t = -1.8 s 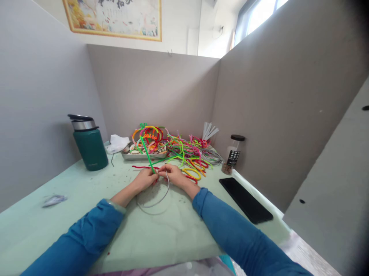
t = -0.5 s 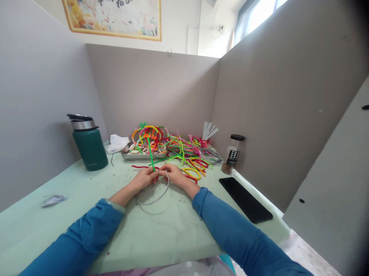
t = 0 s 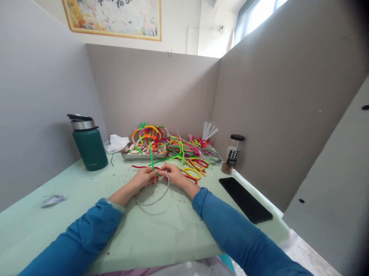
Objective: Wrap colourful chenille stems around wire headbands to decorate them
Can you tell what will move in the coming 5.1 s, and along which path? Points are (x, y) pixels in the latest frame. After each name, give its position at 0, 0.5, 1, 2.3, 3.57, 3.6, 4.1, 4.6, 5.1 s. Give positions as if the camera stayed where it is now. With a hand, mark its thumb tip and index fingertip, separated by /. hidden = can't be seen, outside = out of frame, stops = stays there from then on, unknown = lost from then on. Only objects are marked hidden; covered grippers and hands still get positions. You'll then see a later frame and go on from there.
grey wire headband: (153, 189) (153, 189) (152, 190) (154, 188) (153, 199) (153, 199) (153, 195) (155, 192) (155, 186)
green chenille stem: (152, 156) (154, 156) (156, 158) (149, 155) (164, 161) (165, 161) (168, 159) (171, 158) (171, 164)
left hand: (160, 170)/(155, 179) (161, 170)/(155, 180) (163, 169)/(157, 178) (162, 169)/(156, 179) (166, 178)/(156, 186) (166, 178)/(156, 186) (164, 172)/(161, 172) (163, 173)/(163, 173) (161, 168)/(158, 171)

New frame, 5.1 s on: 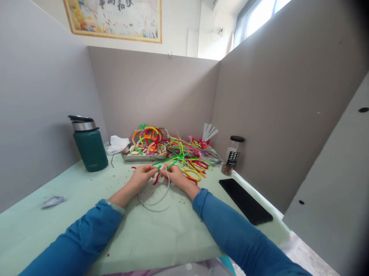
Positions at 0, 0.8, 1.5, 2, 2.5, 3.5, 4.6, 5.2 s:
left hand: (160, 169)/(158, 172) (160, 170)/(154, 175) (160, 170)/(155, 174) (160, 170)/(154, 174) (159, 172)/(154, 176) (160, 173)/(155, 178) (159, 175)/(155, 180) (160, 174)/(154, 181)

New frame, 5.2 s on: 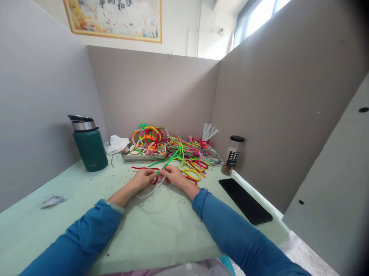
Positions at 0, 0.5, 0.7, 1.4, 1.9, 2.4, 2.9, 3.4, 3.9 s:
right hand: (160, 171)/(162, 177) (160, 171)/(162, 177) (160, 171)/(162, 176) (159, 172)/(162, 178) (158, 171)/(162, 178) (158, 173)/(161, 178) (159, 171)/(157, 175) (158, 171)/(154, 172) (156, 173)/(159, 180)

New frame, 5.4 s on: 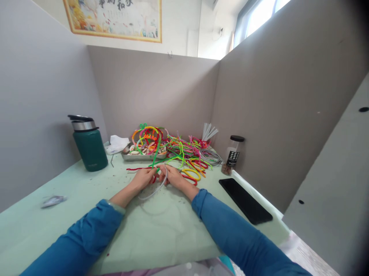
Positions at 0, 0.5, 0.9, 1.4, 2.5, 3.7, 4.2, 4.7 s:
green chenille stem: (156, 154) (146, 155) (144, 158) (144, 159) (148, 156) (162, 157) stops
right hand: (161, 167)/(157, 172) (160, 172)/(161, 173) (160, 172)/(161, 173) (160, 173)/(161, 173) (159, 174)/(160, 174) stops

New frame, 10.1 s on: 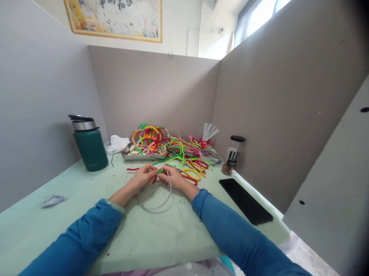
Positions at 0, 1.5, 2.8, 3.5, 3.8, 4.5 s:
grey wire headband: (155, 190) (156, 184) (156, 183) (152, 176) (153, 180) (153, 180)
green chenille stem: (164, 169) (167, 165) (167, 163) (168, 160) (174, 169) (173, 167)
right hand: (158, 175)/(158, 176) (157, 174)/(156, 173) (157, 178)/(154, 170) (158, 173)/(157, 172) (160, 169)/(159, 176) (161, 171)/(158, 170)

